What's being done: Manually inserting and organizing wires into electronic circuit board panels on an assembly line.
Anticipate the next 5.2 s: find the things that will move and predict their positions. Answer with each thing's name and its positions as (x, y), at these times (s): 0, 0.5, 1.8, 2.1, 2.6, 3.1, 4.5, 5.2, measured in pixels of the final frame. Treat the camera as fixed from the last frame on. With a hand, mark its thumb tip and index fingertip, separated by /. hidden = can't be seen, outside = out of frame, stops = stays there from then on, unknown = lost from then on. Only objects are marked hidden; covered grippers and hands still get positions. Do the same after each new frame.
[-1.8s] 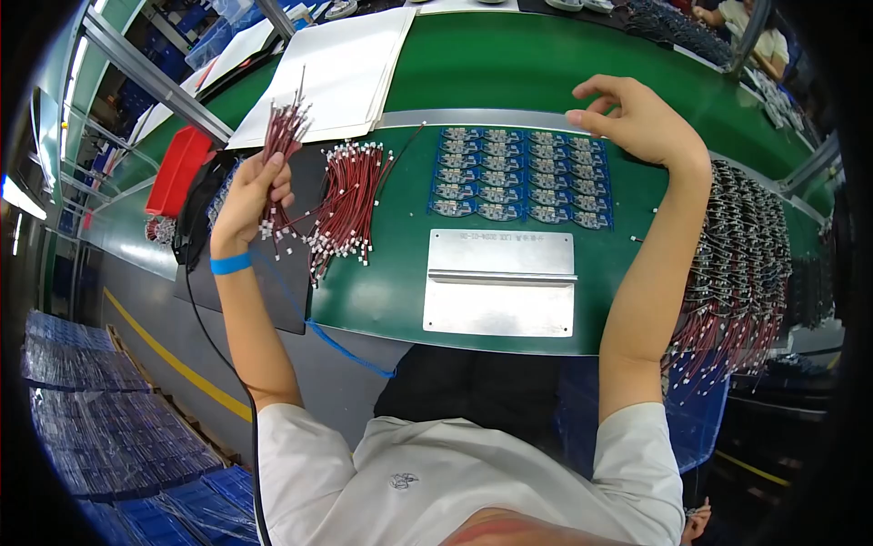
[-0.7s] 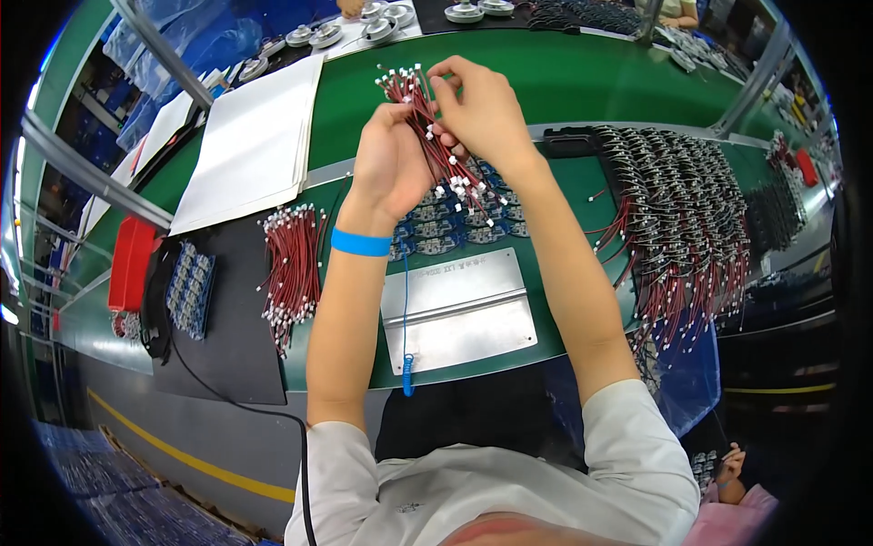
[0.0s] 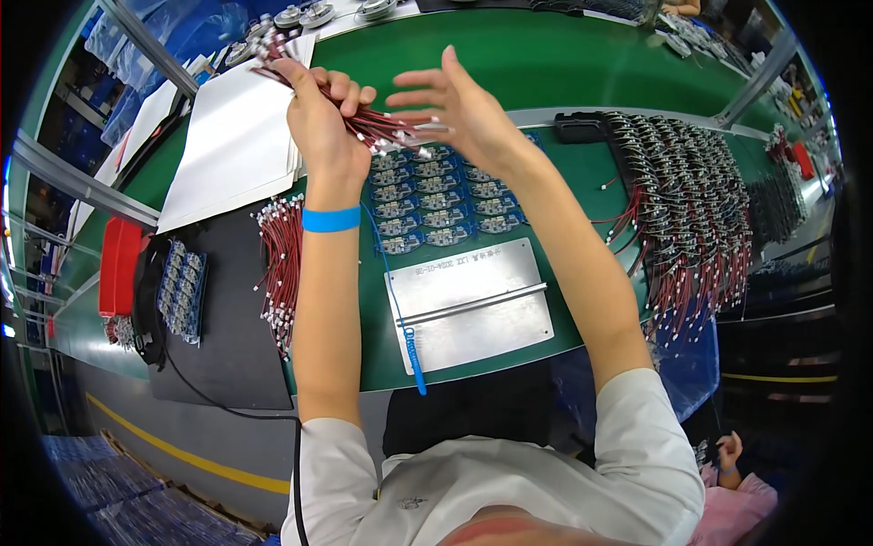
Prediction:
large bundle of red and black wires: (341, 104) (386, 68) (425, 54) (480, 118) (400, 94) (432, 118) (471, 121) (428, 112)
left hand: (273, 61)/(323, 83) (412, 31)/(415, 47) (446, 30)/(450, 68) (525, 132)/(498, 157) (447, 41)/(453, 88) (425, 94)/(457, 96) (456, 85)/(463, 94) (397, 47)/(453, 72)
right hand: (448, 46)/(401, 81) (440, 86)/(404, 81) (467, 100)/(427, 98) (478, 50)/(425, 78) outside (328, 188)/(344, 177) (297, 216)/(330, 215) (408, 66)/(437, 85)

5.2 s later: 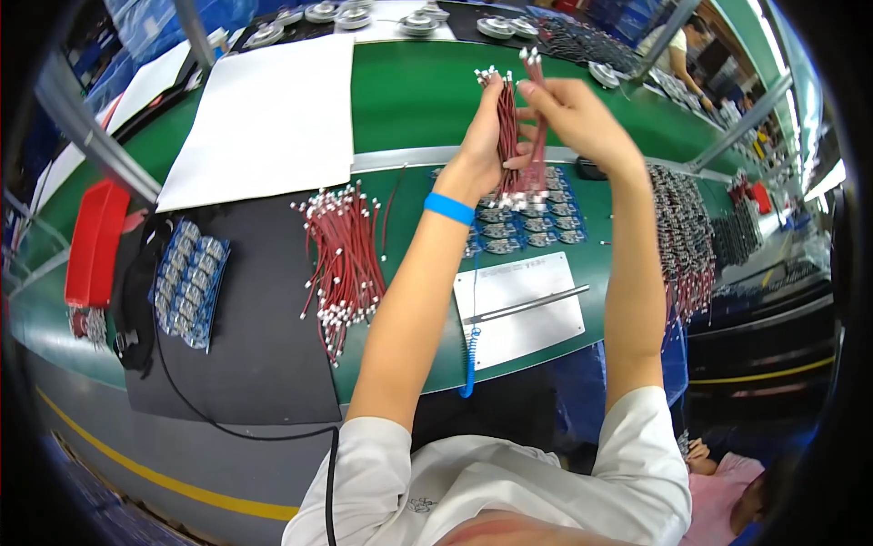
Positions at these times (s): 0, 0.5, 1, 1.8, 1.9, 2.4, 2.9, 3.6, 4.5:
large bundle of red and black wires: (506, 136) (512, 144) (499, 136) (433, 119) (433, 118) (471, 116) (492, 134) (493, 133) (439, 120)
small bundle of red and black wires: hidden hidden (524, 113) (537, 125) (539, 137) (549, 144) (544, 141) (538, 131) (536, 133)
left hand: (494, 74)/(532, 108) (538, 121)/(537, 142) (519, 111)/(523, 123) (427, 75)/(438, 87) (422, 72)/(439, 83) (503, 90)/(500, 100) (502, 109)/(503, 119) (517, 110)/(513, 115) (407, 80)/(421, 104)
right hand: (512, 95)/(520, 116) (537, 112)/(535, 133) (520, 106)/(512, 120) (558, 97)/(548, 100) (565, 101)/(558, 105) (522, 127)/(513, 137) (515, 109)/(510, 117) (516, 108)/(512, 113) (565, 111)/(547, 117)

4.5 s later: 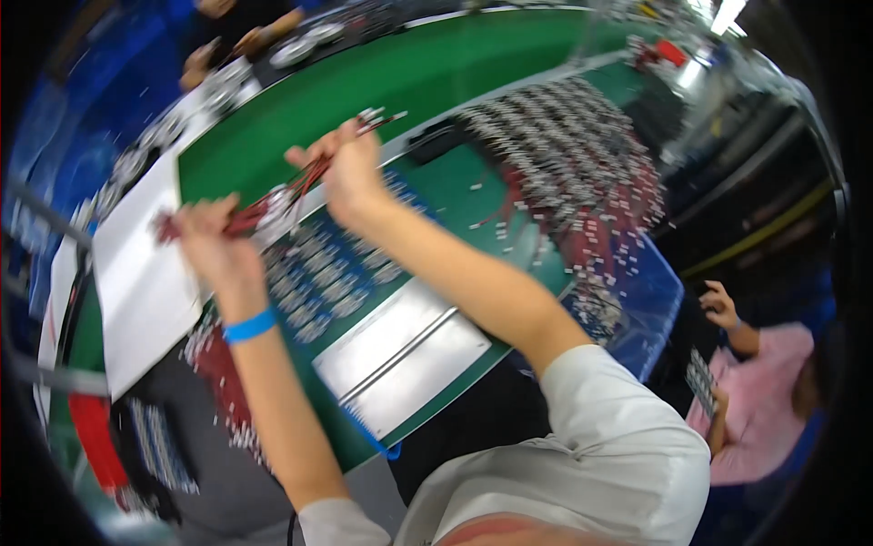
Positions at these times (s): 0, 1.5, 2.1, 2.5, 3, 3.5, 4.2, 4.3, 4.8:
large bundle of red and black wires: (225, 221) (242, 200) (262, 204) (267, 201) (220, 229) (246, 208) (317, 212) (320, 214) (319, 224)
small bundle of red and black wires: (327, 161) (303, 189) (316, 159) (317, 158) (335, 136) (333, 148) (405, 149) stops
single red and black wire: hidden hidden hidden hidden (374, 195) (378, 269) stops
left hand: (178, 207)/(197, 224) (233, 157)/(262, 172) (257, 164)/(264, 161) (262, 159)/(276, 164) (185, 180)/(204, 179) (271, 164)/(278, 175) (361, 216)/(331, 211) (363, 227)/(329, 214) (367, 235)/(326, 225)
right hand: (348, 112)/(327, 137) (266, 182)/(288, 202) (260, 158)/(269, 161) (266, 149)/(271, 157) (285, 121)/(288, 131) (285, 168)/(288, 166) (390, 164)/(391, 158) stops

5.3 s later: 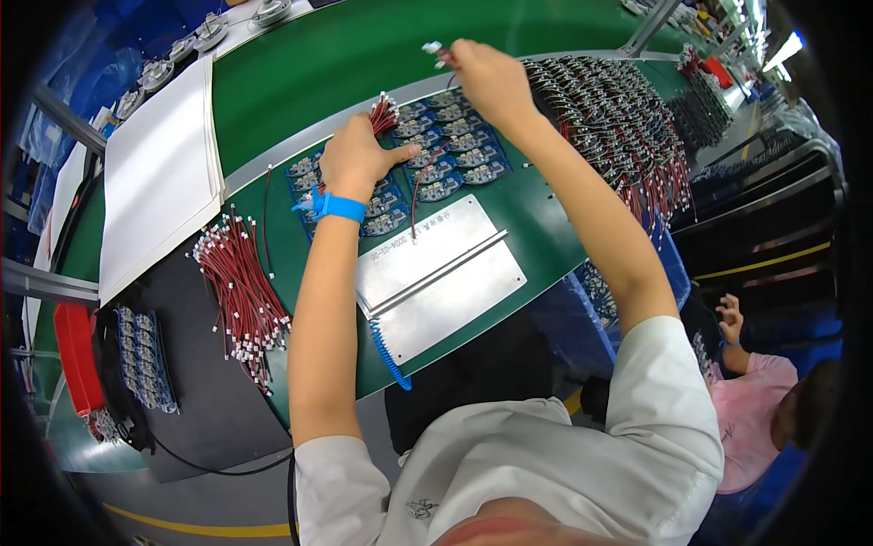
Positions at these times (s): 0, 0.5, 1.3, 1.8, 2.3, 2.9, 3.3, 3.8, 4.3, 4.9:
large bundle of red and black wires: (368, 134) (367, 126) (361, 135) (354, 132) (354, 131) (351, 132) (349, 126) (359, 131) stops
small bundle of red and black wires: (477, 75) (445, 185) (484, 102) (461, 96) (479, 85) (467, 98) (467, 104) (474, 100) (468, 100) (462, 92)
left hand: (417, 151)/(372, 134) (410, 136)/(369, 120) (406, 151)/(344, 122) (400, 147)/(334, 126) (396, 150)/(333, 122) (396, 148)/(341, 128) (392, 135)/(355, 124) (400, 144)/(366, 128) (401, 153)/(362, 126) (402, 153)/(359, 124)
right hand: (453, 62)/(457, 56) (423, 227)/(423, 208) (463, 110)/(454, 100) (442, 128)/(439, 108) (455, 93)/(443, 79) (447, 100)/(437, 81) (446, 106)/(441, 94) (446, 112)/(447, 102) (440, 112)/(441, 102) (441, 98)/(441, 85)

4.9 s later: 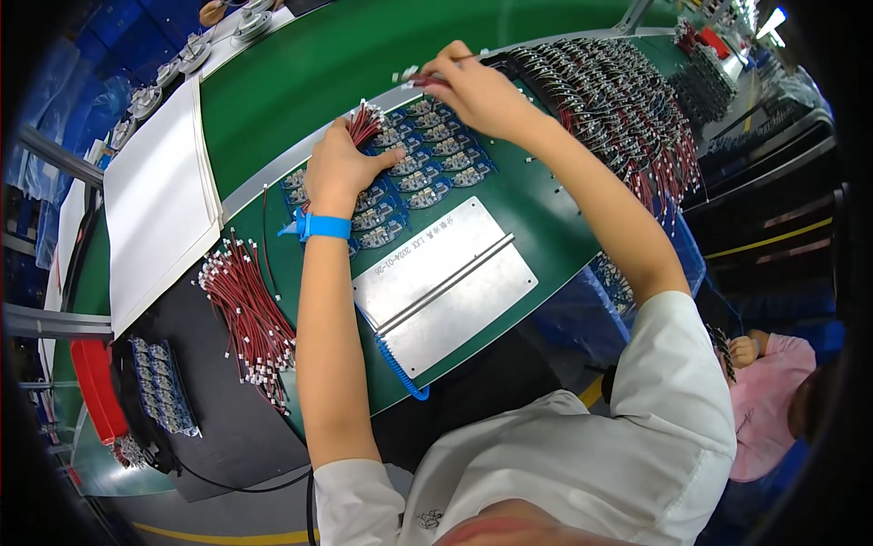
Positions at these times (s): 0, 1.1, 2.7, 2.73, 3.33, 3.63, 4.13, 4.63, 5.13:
small bundle of red and black wires: (457, 87) (475, 100) (466, 111) (465, 103) (497, 113) stops
right hand: (435, 96)/(434, 82) (446, 116)/(449, 101) (449, 111)/(436, 105) (449, 108)/(436, 100) (471, 129)/(458, 116) (467, 130)/(463, 120) (470, 133)/(463, 125) (467, 130)/(457, 129) (462, 132)/(455, 124)

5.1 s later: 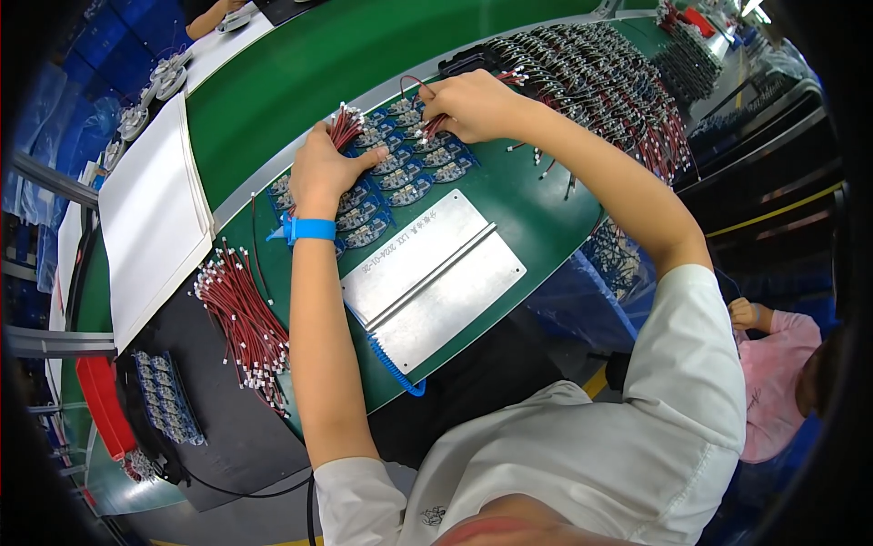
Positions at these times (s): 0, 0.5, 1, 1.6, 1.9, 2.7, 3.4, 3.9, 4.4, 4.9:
large bundle of red and black wires: (338, 139) (340, 138) (340, 138) (335, 139) (340, 138) (355, 139) stops
small bundle of red and black wires: (471, 105) (472, 104) (458, 106) (473, 80) (477, 58) (412, 47) (476, 95) (489, 106) stops
blue circuit board panel: (420, 147) (420, 147) (420, 147) (420, 147) (434, 160) (423, 148) stops
left hand: (386, 153)/(336, 139) (387, 154)/(336, 137) (385, 156)/(337, 136) (386, 157)/(337, 138) (386, 155)/(338, 138) (392, 163)/(360, 136) stops
right hand: (443, 128)/(436, 121) (444, 128)/(437, 123) (444, 130)/(430, 123) (450, 74)/(446, 67) (456, 27)/(459, 39) outside/(375, 8) (427, 83)/(423, 70) (461, 136)/(456, 126) (453, 143)/(449, 132) (462, 138)/(456, 132)

